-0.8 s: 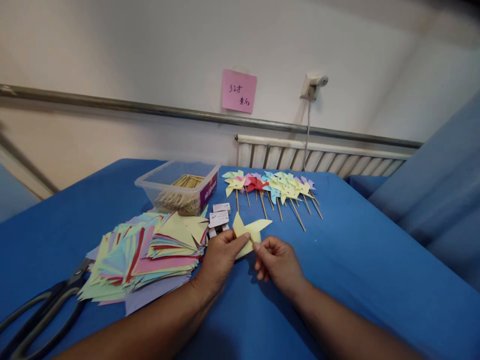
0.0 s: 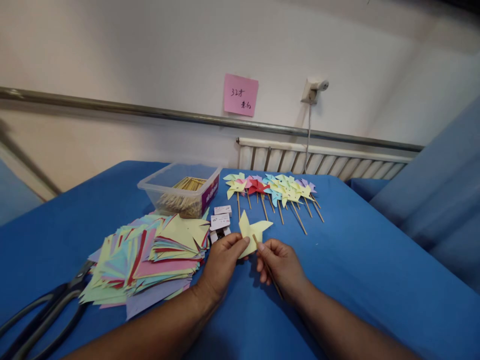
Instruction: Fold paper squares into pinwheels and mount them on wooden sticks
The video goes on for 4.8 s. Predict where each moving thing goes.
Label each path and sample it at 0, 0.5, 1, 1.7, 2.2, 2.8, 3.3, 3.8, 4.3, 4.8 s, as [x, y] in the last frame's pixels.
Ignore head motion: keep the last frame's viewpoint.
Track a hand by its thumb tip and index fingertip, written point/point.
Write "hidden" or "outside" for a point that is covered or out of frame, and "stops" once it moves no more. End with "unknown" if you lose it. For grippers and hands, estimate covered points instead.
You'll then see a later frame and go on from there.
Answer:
yellow paper pinwheel on wooden stick: [253, 236] [255, 233] [253, 234] [252, 233] [254, 231] [255, 234] [251, 235] [247, 238] [231, 219] [309, 190]
left hand: [250, 238]/[250, 251] [252, 239]/[257, 249] [247, 237]/[254, 243] [249, 242]/[253, 244] [240, 235]/[252, 237] unknown
right hand: [257, 243]/[260, 256] [260, 239]/[258, 254] [258, 242]/[262, 254] [254, 246]/[264, 252] [257, 244]/[262, 251] [256, 244]/[256, 251] [256, 246]/[253, 256] [249, 251]/[247, 261] [246, 264]/[249, 271] [311, 214]/[310, 223]

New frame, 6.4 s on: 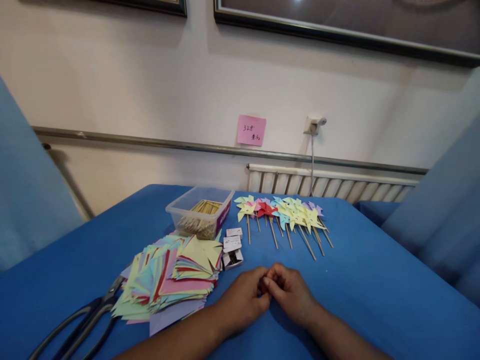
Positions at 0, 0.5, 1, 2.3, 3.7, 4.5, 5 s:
yellow paper square with slits: [202, 251] [210, 257] hidden [274, 252] [265, 265] [265, 270] [265, 270]
left hand: [268, 294]/[276, 291] [207, 266]/[222, 244] unknown
right hand: [267, 281]/[269, 288] [266, 283]/[267, 288] [268, 285]/[268, 289] [284, 253]/[279, 255] [276, 264]/[272, 265] stops

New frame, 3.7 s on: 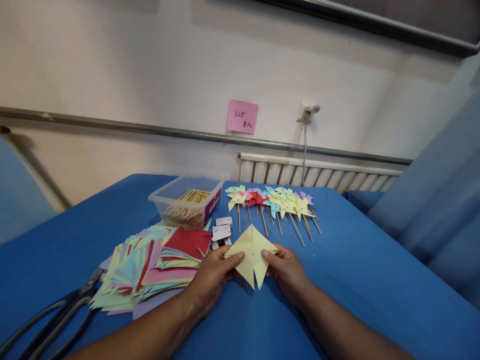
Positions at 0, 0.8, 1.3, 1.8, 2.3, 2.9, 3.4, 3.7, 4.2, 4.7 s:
yellow paper square with slits: [252, 253] [251, 258] [252, 258] [250, 264] [250, 264] [246, 273] [245, 252] [245, 258] [250, 263] [248, 266]
left hand: [246, 252]/[251, 248] [243, 248]/[250, 252] [236, 242]/[251, 246] [248, 256]/[251, 251] [247, 255]/[251, 250] [247, 262]/[253, 256] [235, 243]/[242, 239] [244, 251]/[250, 248] [248, 256]/[251, 257] [251, 263]/[250, 251]
right hand: [263, 252]/[259, 253] [262, 254]/[258, 251] [262, 254]/[259, 253] [258, 259]/[256, 257] [284, 236]/[264, 250] [269, 258]/[261, 245] [264, 262]/[255, 256] [259, 268]/[254, 265] [259, 265]/[261, 272] [257, 269]/[260, 275]

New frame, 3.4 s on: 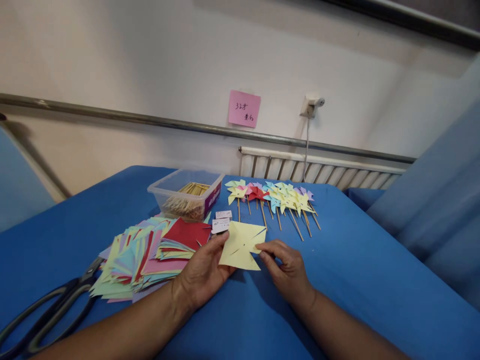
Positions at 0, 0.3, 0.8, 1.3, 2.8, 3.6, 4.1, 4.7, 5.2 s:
yellow paper square with slits: [243, 245] [243, 251] [248, 256] [246, 259] [257, 253] [252, 255] [249, 253] stops
left hand: [233, 237]/[241, 233] [242, 244]/[248, 241] [246, 249]/[249, 250] [249, 256]/[249, 244] [259, 261]/[262, 252] [255, 256]/[252, 259] [250, 254]/[248, 255] stops
right hand: [263, 255]/[254, 249] [257, 261]/[252, 258] [258, 258]/[259, 265] [255, 262]/[258, 268] [263, 247]/[268, 243] [259, 253]/[260, 245] [280, 237]/[267, 241] [271, 242]/[264, 247] [273, 240]/[266, 245]

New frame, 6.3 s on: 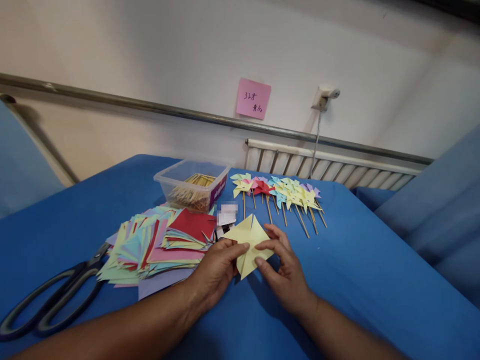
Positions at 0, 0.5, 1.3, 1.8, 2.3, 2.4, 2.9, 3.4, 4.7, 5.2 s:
left hand: [251, 244]/[251, 244] [252, 246]/[247, 248] [248, 242]/[243, 243] [250, 244]/[248, 245] [252, 242]/[252, 238] [251, 242]/[252, 238] [255, 248]/[253, 245] stops
right hand: [260, 261]/[258, 252] [276, 239]/[270, 233] [271, 242]/[264, 235] [260, 265]/[252, 253] [265, 265]/[256, 250] [262, 267]/[255, 255] [256, 265]/[257, 265] [257, 264]/[258, 264] [267, 248]/[265, 254] [263, 253]/[263, 253]

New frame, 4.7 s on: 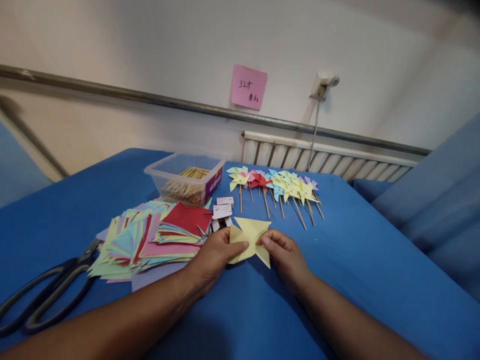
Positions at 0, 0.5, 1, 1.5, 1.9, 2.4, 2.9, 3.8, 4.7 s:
left hand: [253, 244]/[253, 234] [252, 244]/[249, 236] [251, 241]/[250, 236] [249, 240]/[248, 235] [250, 243]/[249, 235] [253, 247]/[252, 236] [255, 251]/[251, 243] [258, 246]/[260, 234] [246, 240]/[246, 225]
right hand: [262, 241]/[260, 247] [258, 246]/[258, 245] [253, 249]/[257, 251] [253, 251]/[259, 253] [253, 249]/[259, 253] [263, 239]/[262, 233] [254, 249]/[253, 244] [261, 242]/[255, 237] [255, 267]/[248, 249]

